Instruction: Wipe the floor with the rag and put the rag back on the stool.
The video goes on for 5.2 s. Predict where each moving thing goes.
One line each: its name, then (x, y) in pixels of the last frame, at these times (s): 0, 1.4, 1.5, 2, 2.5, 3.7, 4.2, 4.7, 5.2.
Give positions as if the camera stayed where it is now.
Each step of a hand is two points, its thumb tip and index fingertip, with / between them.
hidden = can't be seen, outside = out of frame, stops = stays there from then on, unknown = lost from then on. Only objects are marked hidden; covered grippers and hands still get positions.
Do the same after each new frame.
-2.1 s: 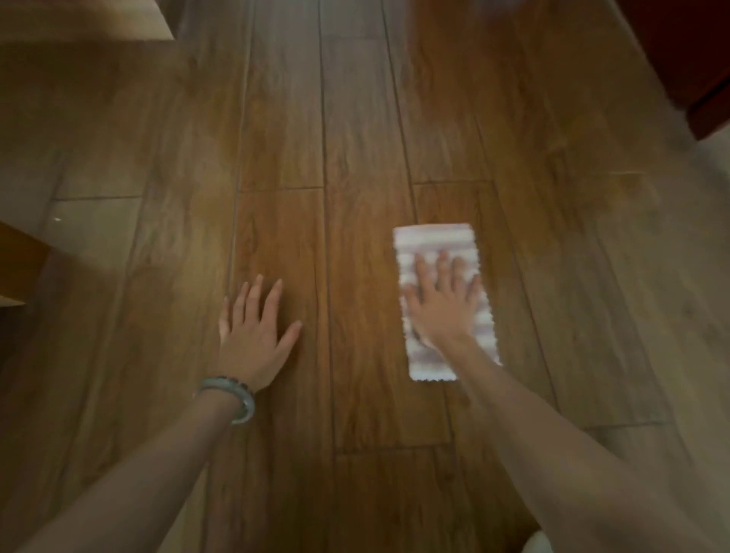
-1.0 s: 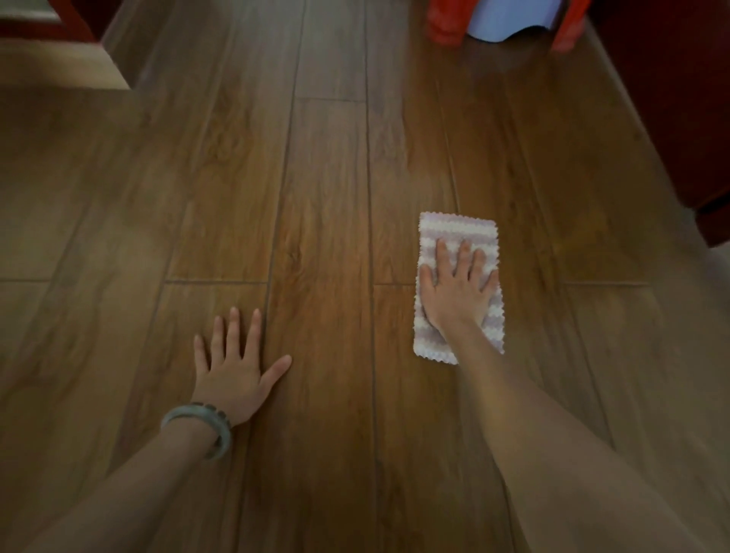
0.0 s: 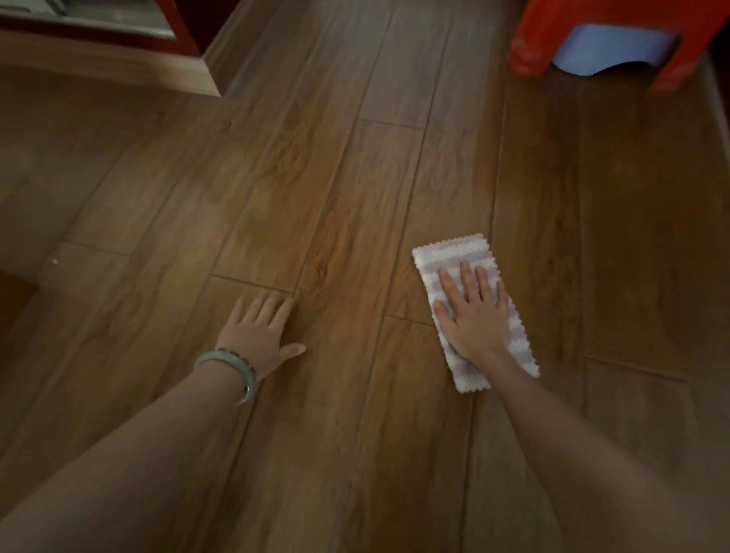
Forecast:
pink and white striped rag: (474, 311) (452, 187) (431, 171) (402, 224) (385, 272) (366, 213) hidden hidden hidden
left hand: (306, 338)/(292, 292) (310, 207)/(310, 157) (310, 209)/(309, 155) (307, 208)/(313, 160) (343, 252)/(356, 243) (350, 162)/(351, 171) unknown
right hand: (439, 301)/(448, 266) (434, 162)/(459, 152) (410, 148)/(434, 137) (379, 207)/(400, 188) (406, 271)/(412, 254) (398, 185)/(406, 185) unknown

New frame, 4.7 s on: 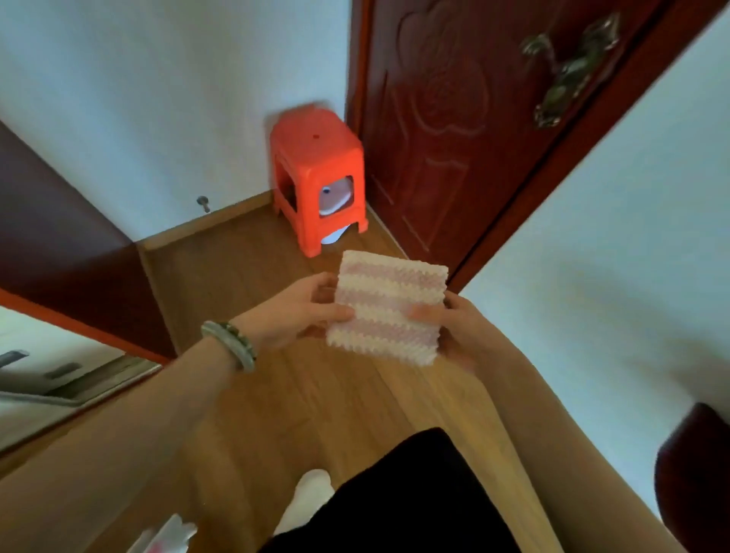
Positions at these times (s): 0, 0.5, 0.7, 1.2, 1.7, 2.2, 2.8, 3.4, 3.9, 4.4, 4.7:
pink and white striped rag: (388, 307) (634, 456) outside hidden hidden hidden hidden hidden hidden hidden hidden
left hand: (355, 310)/(357, 284) (620, 475)/(590, 393) outside unknown
right hand: (402, 315)/(402, 294) (652, 514)/(635, 447) outside unknown

